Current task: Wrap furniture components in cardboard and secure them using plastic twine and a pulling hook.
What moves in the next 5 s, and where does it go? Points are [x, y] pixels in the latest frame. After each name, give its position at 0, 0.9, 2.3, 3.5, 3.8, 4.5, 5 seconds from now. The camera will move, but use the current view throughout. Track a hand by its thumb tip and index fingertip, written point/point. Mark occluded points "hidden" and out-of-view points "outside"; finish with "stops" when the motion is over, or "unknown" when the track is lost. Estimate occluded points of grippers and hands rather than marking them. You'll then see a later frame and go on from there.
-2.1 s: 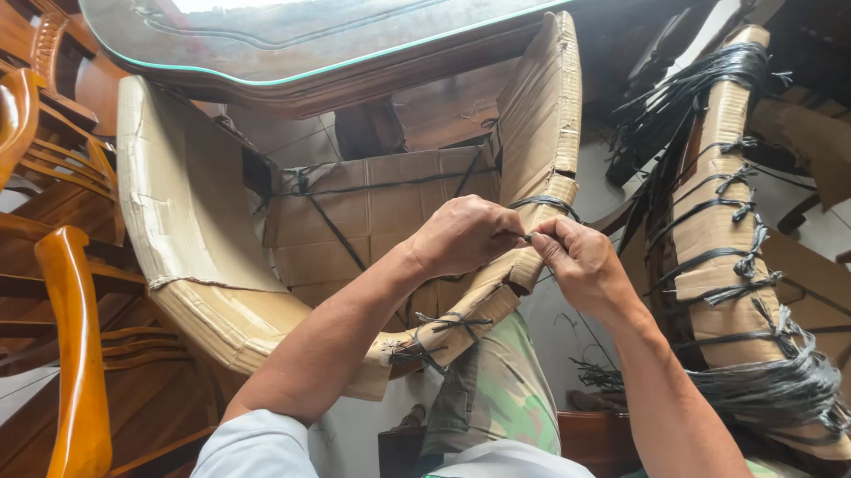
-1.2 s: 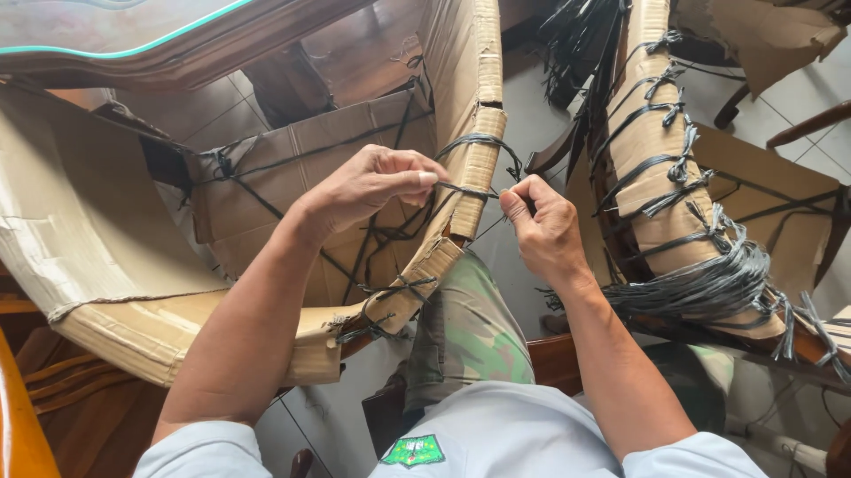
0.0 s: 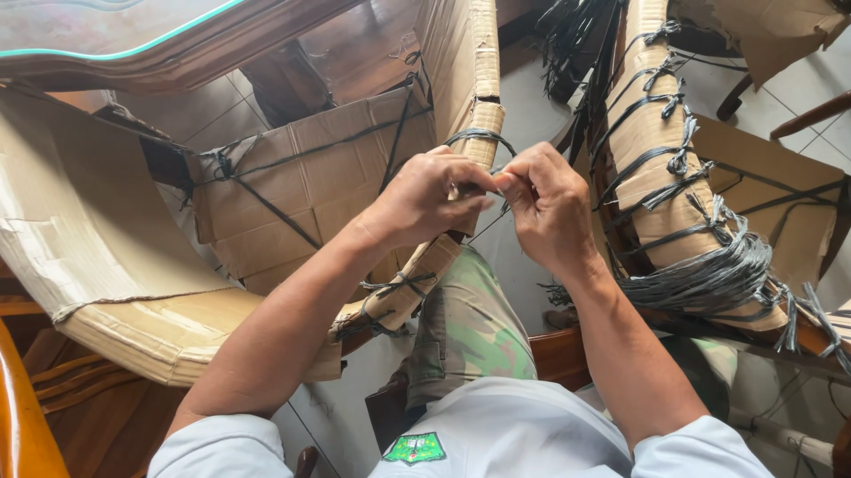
black plastic twine piece: [495, 193] [484, 181] [469, 183] [480, 186] [479, 189] [487, 195] [480, 179]
left hand: [490, 205]/[495, 192] [461, 176]/[481, 161] [477, 199]/[484, 186] [473, 181]/[468, 173] [470, 188]/[465, 171] [480, 186]/[482, 178] [471, 177]/[475, 180]
right hand: [495, 172]/[502, 184] [484, 190]/[492, 157] [476, 168]/[484, 177] [493, 174]/[490, 184] [490, 206]/[491, 209] [475, 198]/[482, 200] [479, 170]/[467, 161]

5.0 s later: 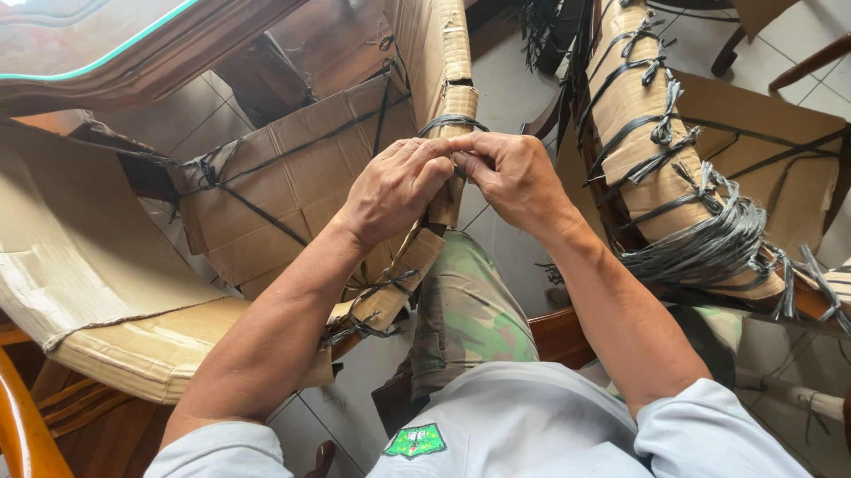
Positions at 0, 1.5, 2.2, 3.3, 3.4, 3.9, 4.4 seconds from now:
black plastic twine piece: [455, 167] [447, 167] [448, 169] [448, 175] [451, 174] [446, 177] [439, 174]
left hand: [443, 166]/[449, 168] [431, 177]/[424, 182] [425, 182]/[416, 186] [436, 159]/[434, 178] [436, 171]/[435, 180] [427, 184]/[427, 183] [416, 163]/[410, 161]
right hand: [453, 158]/[441, 150] [457, 161]/[454, 158] [464, 169]/[465, 168] [462, 172]/[463, 175] [463, 173]/[464, 174] [463, 176]/[465, 176] [498, 140]/[490, 139]

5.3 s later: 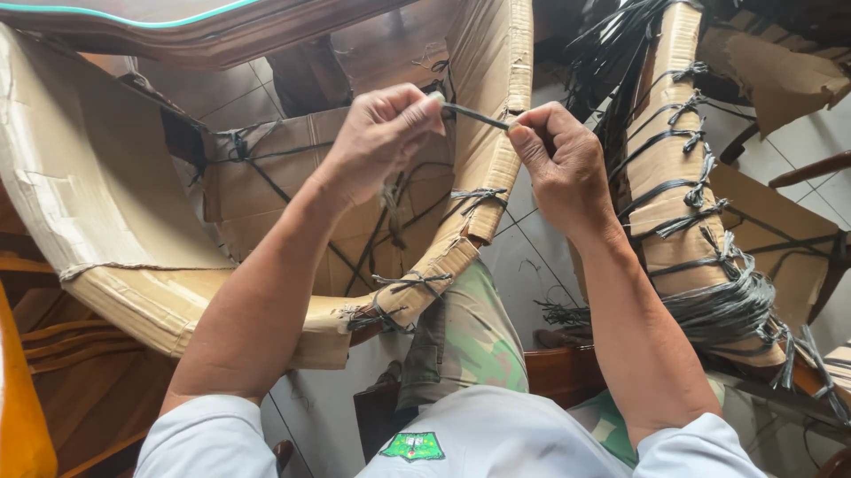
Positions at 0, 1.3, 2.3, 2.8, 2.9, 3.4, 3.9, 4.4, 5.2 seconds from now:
black plastic twine piece: [475, 116] [415, 80] [361, 95] [358, 76] [350, 67] [339, 64] [362, 56] [369, 56] [593, 77]
left hand: [434, 108]/[436, 126] [406, 113]/[413, 91] [314, 50]/[322, 74] [323, 35]/[319, 39] [311, 27]/[304, 39] outside outside/[316, 18] [318, 5]/[320, 17] [475, 129]/[477, 37]
right hand: [515, 133]/[514, 136] [431, 62]/[422, 89] [397, 116]/[393, 133] [391, 103]/[392, 105] [390, 97]/[391, 104] [387, 121]/[382, 100] [403, 100]/[393, 118] [405, 96]/[394, 108] [753, 31]/[741, 16]

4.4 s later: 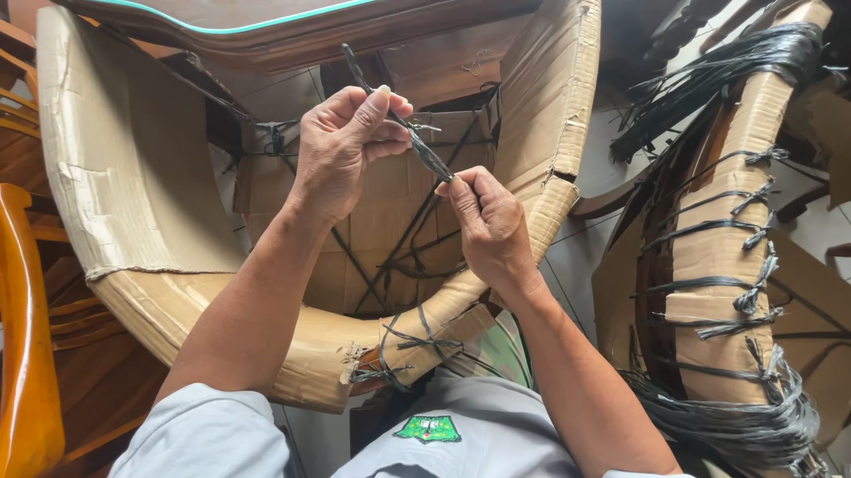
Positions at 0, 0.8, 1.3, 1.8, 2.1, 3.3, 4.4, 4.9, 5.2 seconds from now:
black plastic twine piece: [423, 149] [653, 231] [723, 298] [511, 237] [503, 232] [516, 179] [574, 201] [562, 202] [566, 202]
left hand: [379, 101]/[380, 110] [520, 242]/[536, 149] [630, 457]/[624, 424] [489, 190]/[484, 207] [484, 188]/[482, 199] [509, 149]/[512, 167] [567, 211]/[560, 233] [561, 193]/[554, 223] [560, 193]/[554, 219]
right hand: [452, 187]/[440, 195] [840, 234]/[829, 210] [753, 230]/[783, 217] [509, 232]/[500, 228] [491, 232]/[481, 230] [574, 236]/[559, 252] [605, 178]/[599, 155] [583, 182]/[583, 200] [594, 180]/[597, 197]

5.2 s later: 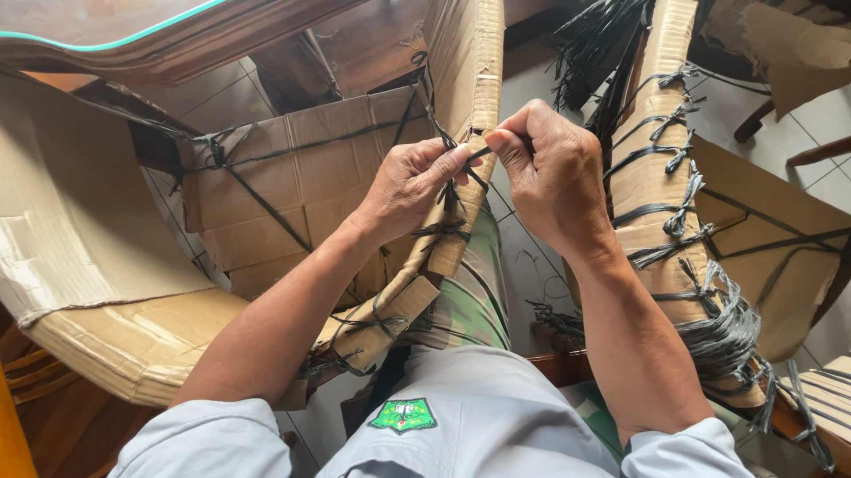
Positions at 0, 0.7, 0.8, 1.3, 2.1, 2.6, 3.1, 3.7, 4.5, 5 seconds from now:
black plastic twine piece: [475, 157] [466, 176] [461, 172] [432, 168] [444, 169] [426, 180] [449, 190] [448, 183] [464, 187] [472, 182]
left hand: [470, 149]/[473, 177] [461, 158]/[454, 175] [460, 157]/[453, 176] [442, 148]/[445, 170] [438, 175]/[432, 188] [382, 174]/[378, 190] [392, 145]/[395, 167] [403, 127]/[381, 141] [459, 147]/[460, 167] [464, 174]/[471, 172]
right hand: [490, 129]/[500, 146] [477, 169]/[483, 174] [466, 175]/[468, 162] [452, 169]/[438, 154] [456, 164]/[456, 172] [457, 177]/[478, 194] [489, 192]/[497, 219] [489, 186]/[490, 214] [491, 186]/[490, 209] [481, 194]/[484, 191]

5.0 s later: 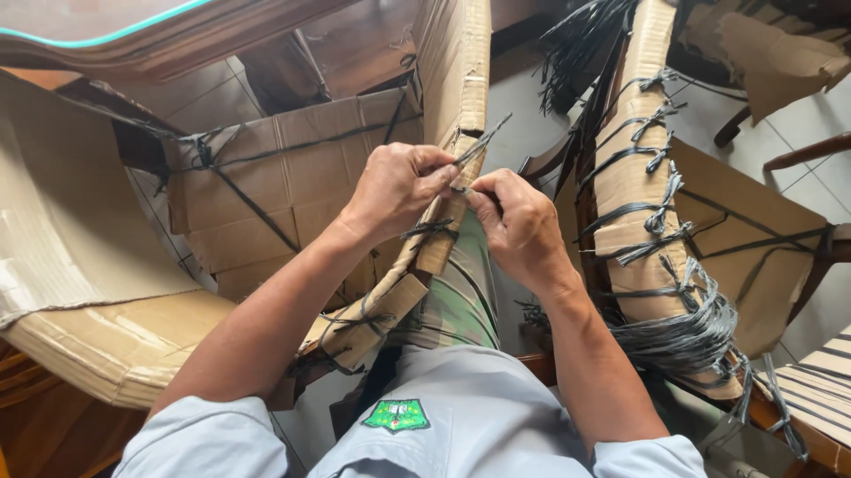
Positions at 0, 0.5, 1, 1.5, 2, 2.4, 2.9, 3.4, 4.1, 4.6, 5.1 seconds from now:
left hand: [452, 175]/[459, 173] [451, 190]/[450, 202] [449, 180]/[453, 193] [453, 182]/[457, 190] [450, 193]/[446, 177] [433, 193]/[442, 185] [441, 175]/[446, 167] [441, 173]/[440, 182] [427, 189]/[424, 185] [426, 179]/[425, 176] [471, 251]/[484, 163]
right hand: [469, 194]/[472, 192] [458, 180]/[468, 163] [460, 205]/[467, 228] [463, 196]/[467, 216] [457, 201]/[460, 211] [454, 202]/[458, 209] [454, 196]/[455, 215] [463, 182]/[449, 173] [467, 192]/[466, 189] [481, 194]/[474, 179] [461, 321]/[448, 289]

